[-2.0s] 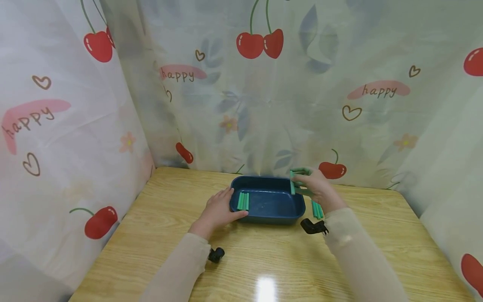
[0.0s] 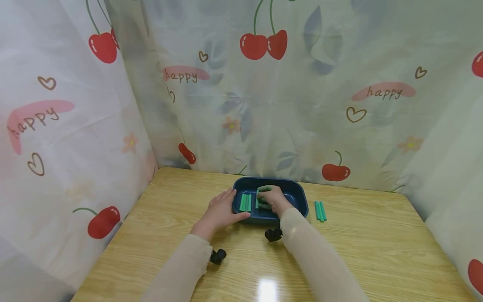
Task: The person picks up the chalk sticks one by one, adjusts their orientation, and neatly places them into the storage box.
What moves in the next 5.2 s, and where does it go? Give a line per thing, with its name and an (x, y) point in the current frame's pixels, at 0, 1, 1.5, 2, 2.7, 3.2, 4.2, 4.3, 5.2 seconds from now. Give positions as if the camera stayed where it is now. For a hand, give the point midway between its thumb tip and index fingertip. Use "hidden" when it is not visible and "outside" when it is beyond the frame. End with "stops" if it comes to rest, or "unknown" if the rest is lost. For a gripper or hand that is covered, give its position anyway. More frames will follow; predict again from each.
right hand: (256, 191) (256, 192) (259, 191) (263, 190) (276, 189) (292, 191) (315, 194) (317, 194) (322, 196)

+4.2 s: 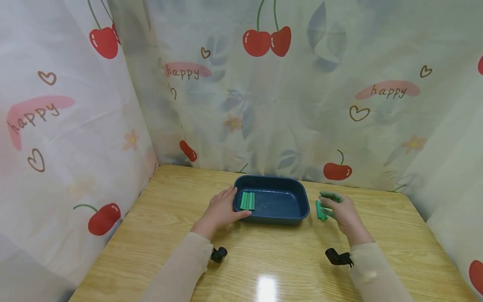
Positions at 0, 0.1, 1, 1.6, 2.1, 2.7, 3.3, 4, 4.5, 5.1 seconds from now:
green chalk stick: (325, 212) (325, 212) (325, 212) (325, 212) (325, 211) (327, 213) (329, 212) (326, 201) (318, 190) (302, 183)
right hand: (317, 193) (319, 193) (323, 195) (321, 199) (321, 202) (323, 206) (324, 202) (321, 190) (314, 180) (297, 174)

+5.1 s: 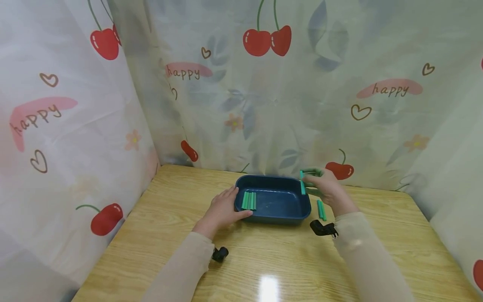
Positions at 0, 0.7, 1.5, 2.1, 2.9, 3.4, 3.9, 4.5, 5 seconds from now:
green chalk stick: (303, 183) (281, 180) (264, 190) (261, 197) (258, 202) stops
right hand: (299, 174) (279, 172) (263, 182) (260, 189) (260, 191) (264, 189) (267, 187) (279, 188) (296, 190)

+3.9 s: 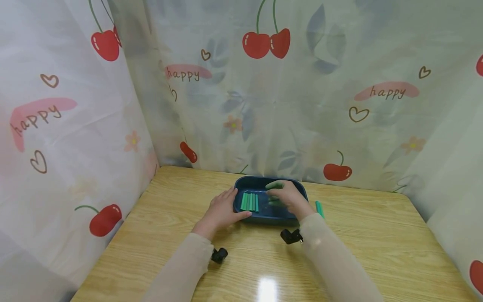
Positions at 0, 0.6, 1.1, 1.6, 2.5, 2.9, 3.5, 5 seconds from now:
right hand: (266, 188) (278, 189) (295, 191) (309, 193) (319, 198) (320, 200) (319, 202) (321, 206)

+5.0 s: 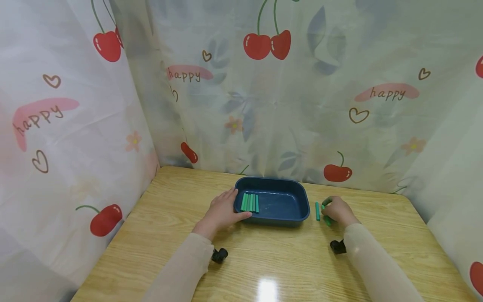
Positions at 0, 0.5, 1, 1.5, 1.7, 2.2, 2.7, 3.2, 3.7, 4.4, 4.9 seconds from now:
green chalk stick: (325, 214) (326, 215) (327, 209) (324, 200) (321, 196) (310, 190) (299, 187) (286, 187) (277, 190) (265, 198) (262, 202)
right hand: (321, 207) (322, 205) (321, 200) (318, 190) (316, 186) (305, 182) (295, 178) (283, 178) (275, 182) (264, 190) (261, 195)

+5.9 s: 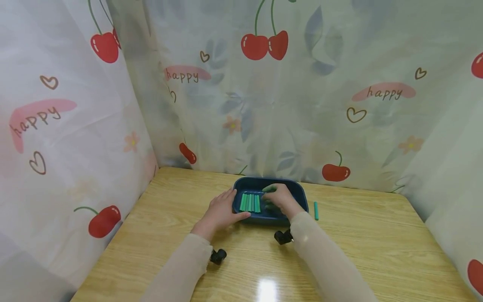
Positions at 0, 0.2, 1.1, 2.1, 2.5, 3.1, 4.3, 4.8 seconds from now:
right hand: (262, 193) (264, 191) (281, 187) (309, 189) (313, 196) (314, 200) (313, 205) (314, 204)

